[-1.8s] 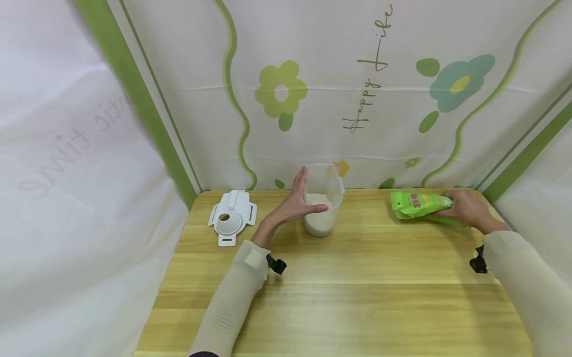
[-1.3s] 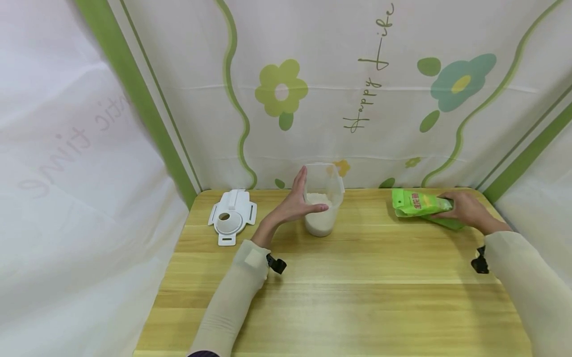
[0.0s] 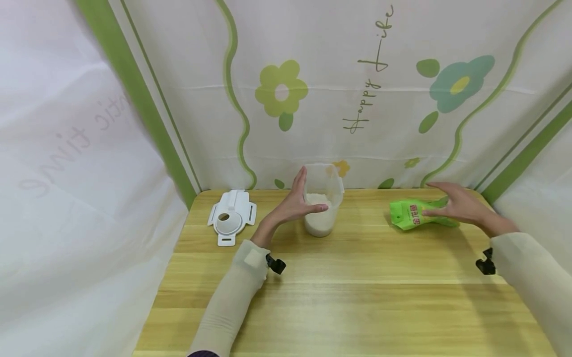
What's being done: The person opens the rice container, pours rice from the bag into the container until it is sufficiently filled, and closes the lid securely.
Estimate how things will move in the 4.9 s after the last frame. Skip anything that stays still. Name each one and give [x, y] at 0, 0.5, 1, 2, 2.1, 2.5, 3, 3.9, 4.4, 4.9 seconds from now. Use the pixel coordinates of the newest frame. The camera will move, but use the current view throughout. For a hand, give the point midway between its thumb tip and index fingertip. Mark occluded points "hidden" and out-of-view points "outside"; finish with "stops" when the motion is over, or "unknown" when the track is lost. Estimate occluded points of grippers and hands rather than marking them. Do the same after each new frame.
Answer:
left hand: [316, 186] [314, 186] [295, 179] [240, 176] [236, 176] [229, 181] [229, 189] [232, 197] stops
right hand: [429, 200] [414, 196] [389, 196] [352, 199] [350, 199] [341, 198] [331, 198] stops

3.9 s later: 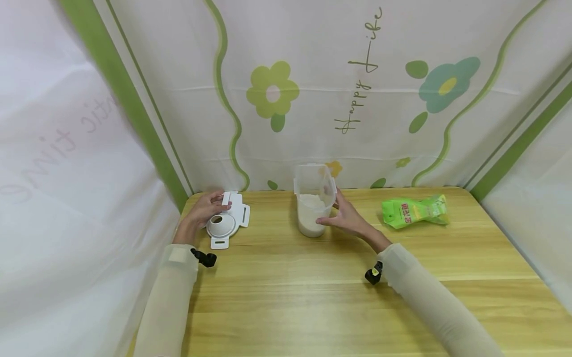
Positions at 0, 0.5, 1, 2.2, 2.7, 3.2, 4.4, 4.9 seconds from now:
white container lid: [226, 218] [226, 219] [228, 219] [237, 209] [244, 201] [248, 194] [276, 185] [289, 183]
left hand: [225, 199] [225, 200] [226, 201] [233, 188] [238, 179] [243, 172] [271, 161] [283, 160]

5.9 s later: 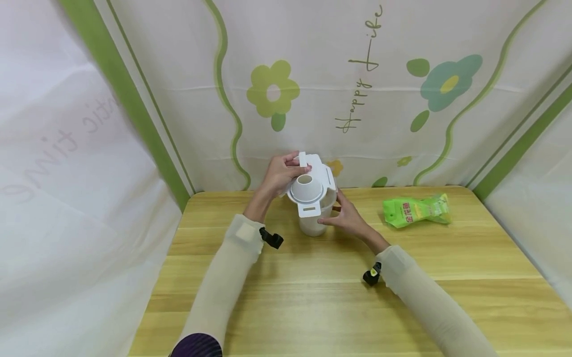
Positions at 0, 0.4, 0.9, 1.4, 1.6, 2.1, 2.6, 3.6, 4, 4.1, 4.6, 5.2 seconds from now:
left hand: [304, 159] [311, 161] [316, 162] [316, 163] [314, 162] [302, 159] [296, 165] [298, 185] [299, 186] stops
right hand: [322, 201] [322, 203] [322, 204] [322, 204] [322, 205] [334, 200] [344, 193] [337, 185] [335, 188] [334, 188] [334, 188] [339, 186]

